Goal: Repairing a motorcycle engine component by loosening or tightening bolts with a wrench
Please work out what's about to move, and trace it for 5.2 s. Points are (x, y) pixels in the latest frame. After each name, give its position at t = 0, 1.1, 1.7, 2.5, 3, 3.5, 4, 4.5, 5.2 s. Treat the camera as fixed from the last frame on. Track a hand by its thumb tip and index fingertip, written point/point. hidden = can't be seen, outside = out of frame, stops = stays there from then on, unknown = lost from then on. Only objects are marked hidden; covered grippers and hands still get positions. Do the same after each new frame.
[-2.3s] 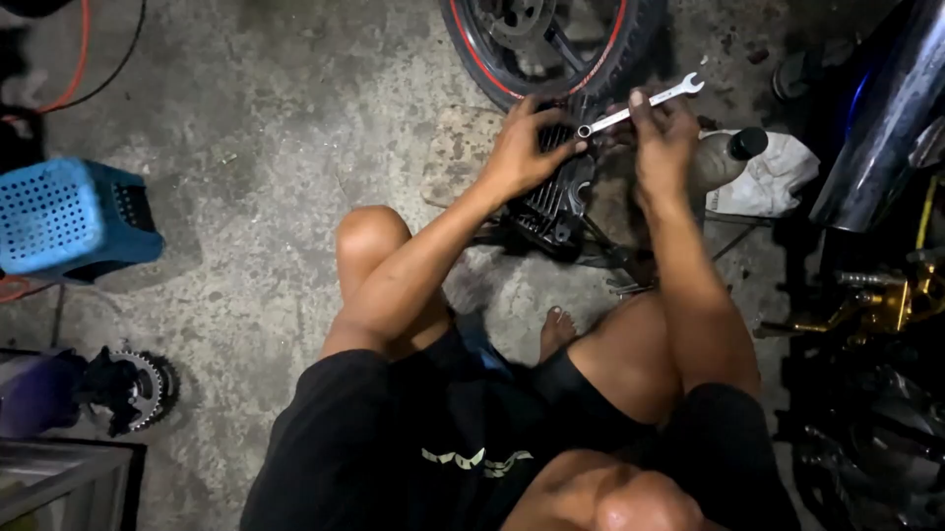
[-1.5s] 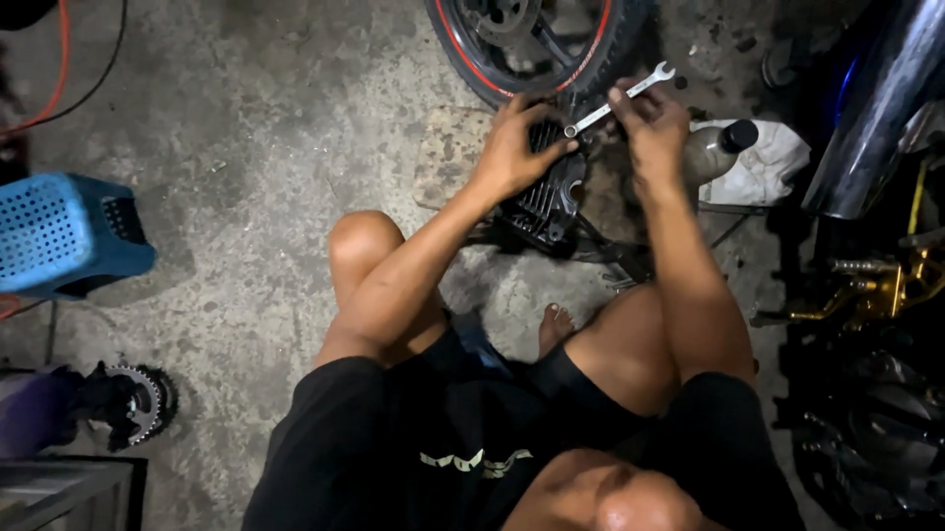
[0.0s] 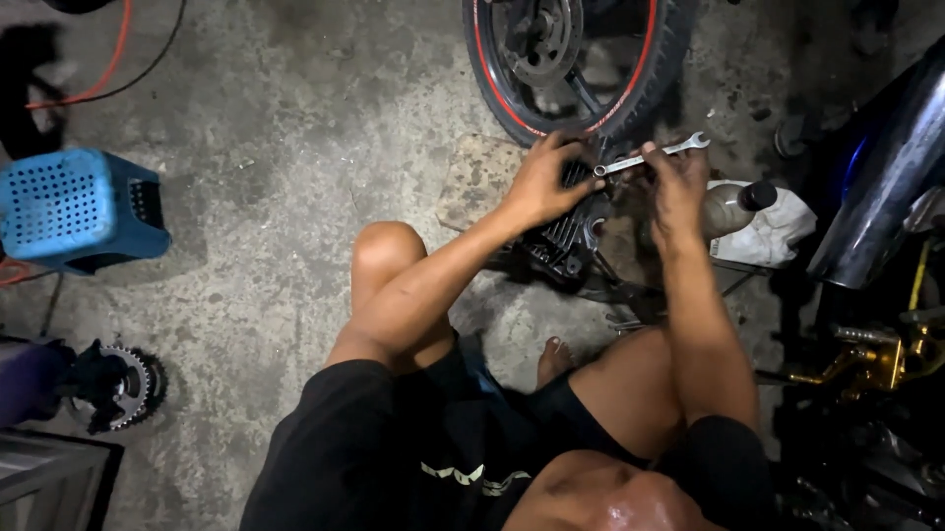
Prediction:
silver combination wrench: (651, 156) (561, 116) (639, 194) (660, 185) (645, 133) (588, 107) (655, 143) (652, 139) (636, 136)
left hand: (600, 185)/(596, 167) (593, 182)/(577, 160) (598, 181)/(599, 159) (600, 170)/(590, 167) (599, 170)/(595, 162) stops
right hand: (647, 143)/(670, 137) (573, 136)/(573, 120) (641, 195)/(647, 193) (674, 177)/(671, 169) (644, 120)/(656, 110) (572, 124)/(577, 107) (652, 127)/(658, 127) (653, 124)/(686, 112) (638, 124)/(665, 107)

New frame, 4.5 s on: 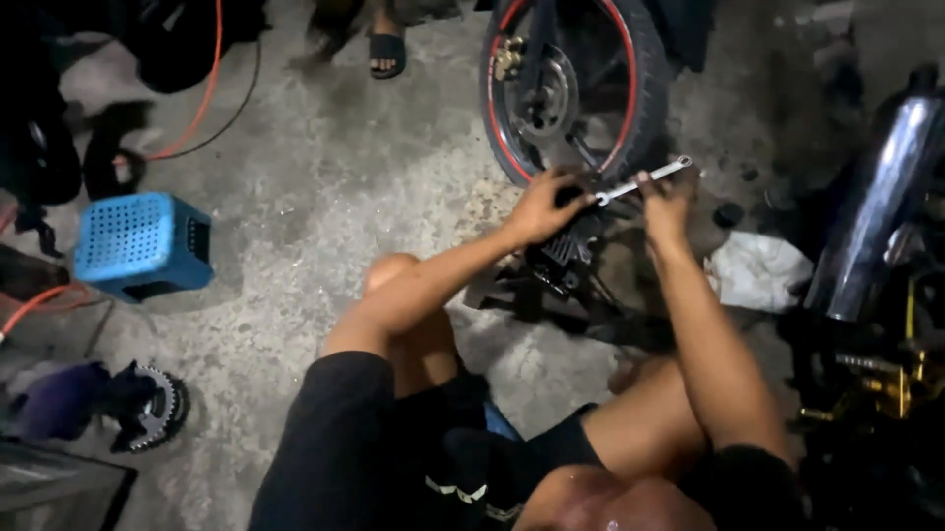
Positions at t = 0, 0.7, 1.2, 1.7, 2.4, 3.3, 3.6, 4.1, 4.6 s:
silver combination wrench: (644, 180) (629, 177) (627, 187) (582, 168) (641, 190) (585, 165) (630, 152) (636, 205) (631, 205)
left hand: (595, 197)/(590, 187) (596, 198)/(589, 191) (586, 185)/(590, 185) stops
right hand: (643, 167)/(671, 158) (630, 166)/(652, 153) (626, 179)/(653, 170) (579, 164)/(582, 163) (638, 184)/(666, 174) (586, 165)/(590, 154) (630, 158)/(635, 152) (625, 202)/(635, 201) (627, 197)/(637, 198)

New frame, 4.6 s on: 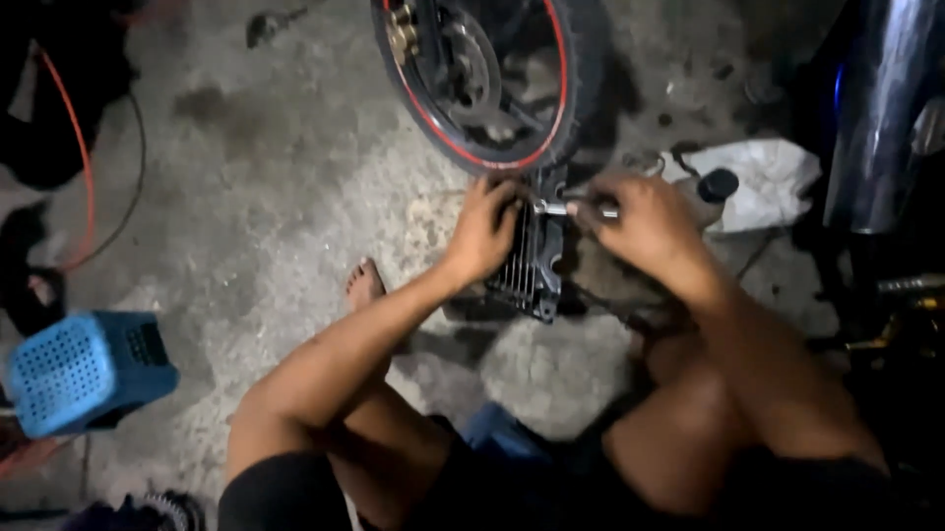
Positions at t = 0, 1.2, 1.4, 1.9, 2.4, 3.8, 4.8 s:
silver combination wrench: (585, 211) (574, 164) (550, 154) (592, 162) (578, 171) (538, 181) (595, 169)
left hand: (519, 203)/(525, 198) (547, 229)/(531, 202) stops
right hand: (577, 205)/(590, 198) (571, 154)/(577, 144) (542, 152)/(552, 127) (583, 151)/(597, 137) (576, 162)/(593, 137) (541, 175)/(544, 157) (585, 164)/(607, 140)

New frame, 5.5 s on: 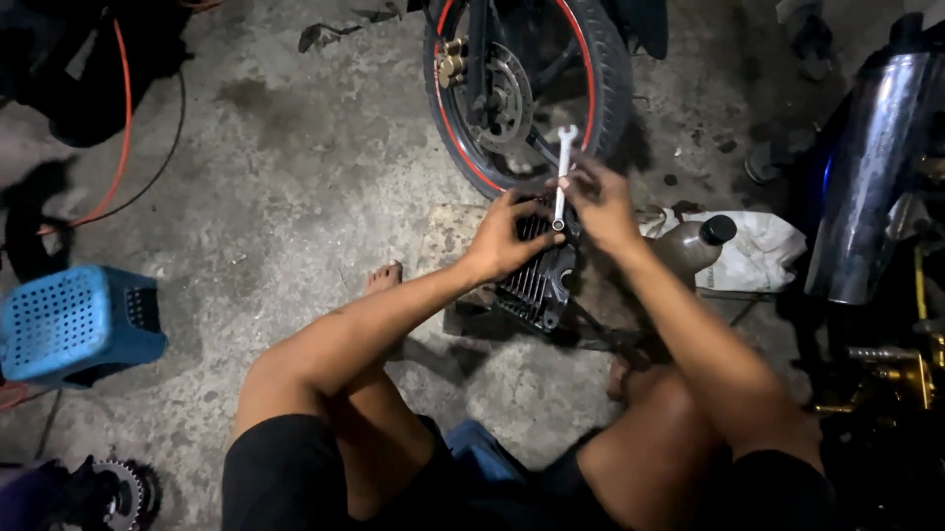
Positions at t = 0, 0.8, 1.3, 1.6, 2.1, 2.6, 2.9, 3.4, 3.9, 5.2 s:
silver combination wrench: (563, 178) (577, 218) (621, 198) (609, 200) (594, 192) (530, 201) (593, 185) (612, 198) (610, 205) (532, 196)
left hand: (563, 238)/(558, 218) (558, 238)/(557, 216) (560, 240)/(560, 219) (561, 240)/(559, 220) (559, 240)/(557, 220) (546, 236)/(538, 233) (556, 241)/(554, 220) stops
right hand: (556, 182)/(563, 153) (577, 212)/(572, 198) (610, 193)/(636, 172) (603, 193)/(628, 176) (582, 188)/(600, 166) (514, 209)/(509, 193) (580, 184)/(593, 174) (606, 194)/(623, 176) (605, 201)/(625, 185) (528, 198)/(524, 179)

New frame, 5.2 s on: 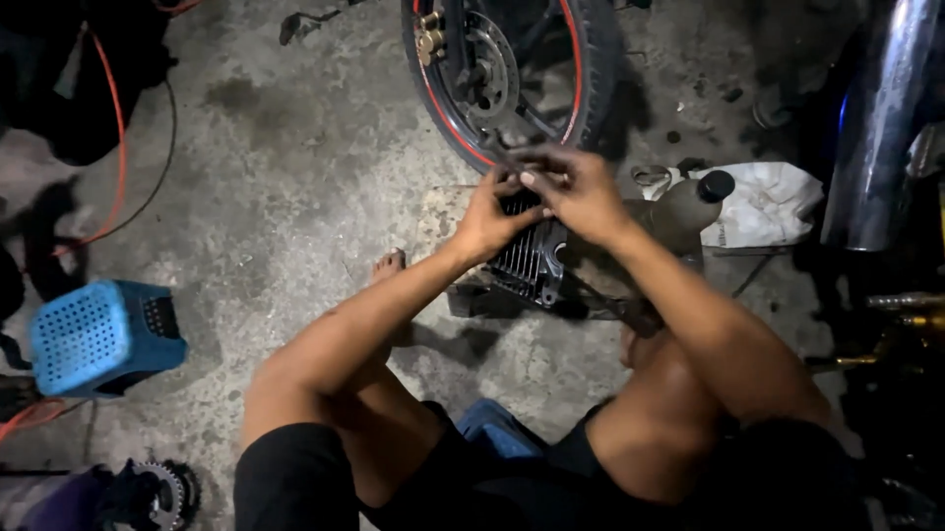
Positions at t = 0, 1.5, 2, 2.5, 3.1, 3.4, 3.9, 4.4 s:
silver combination wrench: (520, 171) (561, 152) (522, 158) (598, 165) (602, 173) (595, 167) (541, 151) (490, 199)
left hand: (557, 218)/(545, 193) (551, 212)/(545, 192) (550, 211)/(539, 196) (553, 212)/(549, 190) (552, 212)/(548, 190) (552, 212)/(548, 191) (553, 208)/(547, 187) (527, 205)/(518, 173)
right hand: (516, 174)/(509, 155) (557, 151)/(564, 120) (513, 161)/(510, 125) (592, 160)/(635, 120) (595, 171)/(647, 130) (586, 166)/(592, 152) (541, 150)/(529, 148) (504, 210)/(491, 197)

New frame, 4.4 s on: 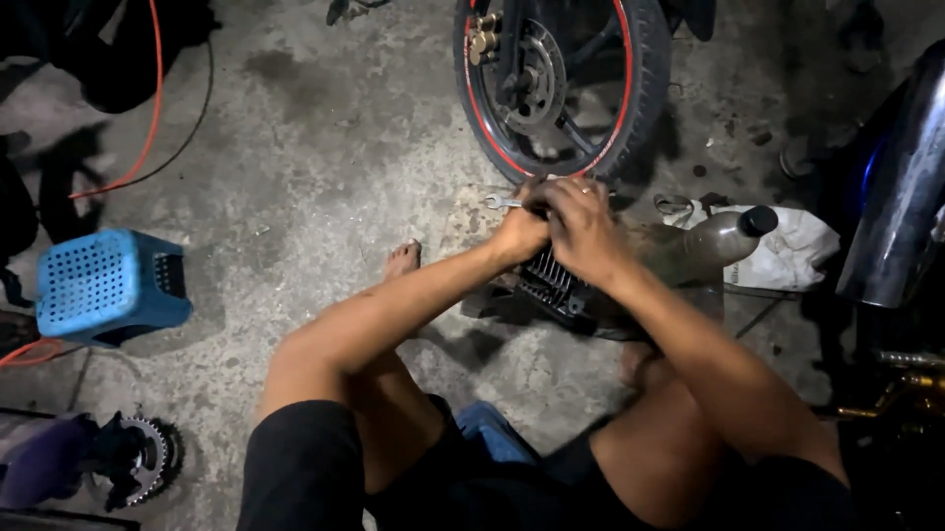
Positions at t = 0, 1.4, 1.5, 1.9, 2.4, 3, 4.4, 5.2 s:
silver combination wrench: (534, 202) (581, 254) (595, 254) (639, 230) (665, 195) (640, 185) (552, 165) (563, 245)
left hand: (562, 214)/(557, 181) (571, 228)/(583, 201) (573, 229)/(584, 200) (573, 229)/(586, 202) (575, 233)/(590, 207) (576, 233)/(589, 206) (564, 230)/(572, 202) (565, 232)/(579, 205)
right hand: (547, 215)/(536, 200) (578, 267)/(573, 252) (592, 273)/(584, 254) (632, 232)/(638, 222) (685, 175)/(691, 164) (651, 165)/(657, 150) (531, 169)/(532, 151) (549, 275)/(539, 262)

